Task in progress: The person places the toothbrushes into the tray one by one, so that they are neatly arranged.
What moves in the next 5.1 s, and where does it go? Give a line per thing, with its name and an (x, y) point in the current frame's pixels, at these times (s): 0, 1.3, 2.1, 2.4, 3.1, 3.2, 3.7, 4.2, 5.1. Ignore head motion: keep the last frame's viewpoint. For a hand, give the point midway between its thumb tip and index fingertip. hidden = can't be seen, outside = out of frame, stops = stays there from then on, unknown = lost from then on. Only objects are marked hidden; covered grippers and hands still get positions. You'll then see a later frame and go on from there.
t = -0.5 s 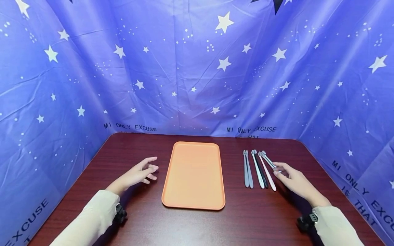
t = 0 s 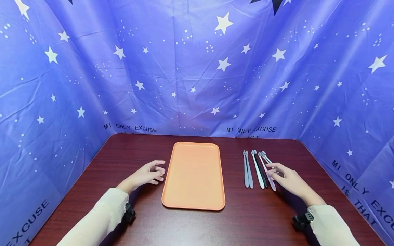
gray toothbrush: (246, 169) (246, 169) (245, 169) (243, 169) (242, 169) (242, 169) (239, 166) (227, 164) (201, 165)
right hand: (271, 170) (252, 173) (250, 174) (248, 175) (246, 175) (246, 175) (242, 171) (232, 169) (205, 170)

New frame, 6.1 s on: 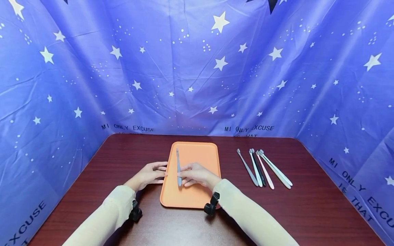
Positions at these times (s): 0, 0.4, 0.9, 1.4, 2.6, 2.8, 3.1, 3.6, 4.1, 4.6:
right hand: (180, 175) (175, 176) (173, 176) (173, 175) (173, 173) (173, 174) (173, 174) (178, 172) (183, 172) (198, 169)

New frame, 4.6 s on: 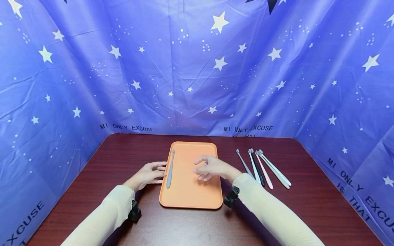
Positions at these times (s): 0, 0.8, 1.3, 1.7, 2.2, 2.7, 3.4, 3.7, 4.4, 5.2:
right hand: (197, 169) (219, 166) (234, 168) (244, 168) (252, 169) (254, 172) (252, 172) (250, 173) (246, 174) (245, 171)

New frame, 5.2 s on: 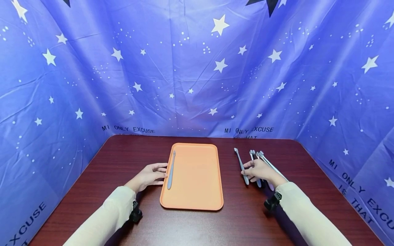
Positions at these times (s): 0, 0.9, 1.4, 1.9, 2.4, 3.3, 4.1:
gray toothbrush: (242, 167) (233, 163) (221, 163) (208, 163) (196, 166) (184, 169) (179, 169)
right hand: (246, 172) (236, 167) (224, 168) (211, 168) (199, 171) (185, 175) (179, 175)

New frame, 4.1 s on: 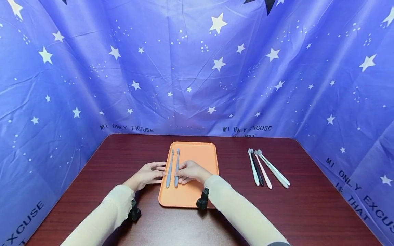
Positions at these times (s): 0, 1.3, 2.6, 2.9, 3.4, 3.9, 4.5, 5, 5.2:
right hand: (177, 174) (177, 173) (177, 172) (177, 173) (179, 172) (181, 171) (189, 170) (202, 168) (207, 167)

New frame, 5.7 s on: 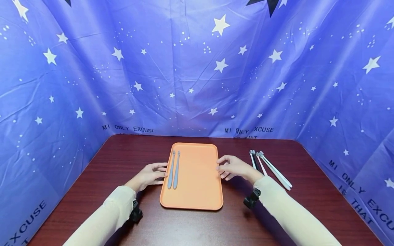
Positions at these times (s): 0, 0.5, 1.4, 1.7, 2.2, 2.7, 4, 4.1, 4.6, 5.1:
pale blue toothbrush: (254, 165) (254, 165) (254, 165) (254, 169) (253, 169) (252, 169) (249, 169) (249, 169) (249, 165) (244, 162)
right hand: (220, 168) (235, 169) (258, 171) (260, 172) (260, 174) (258, 175) (256, 177) (256, 177) (253, 169) (248, 169)

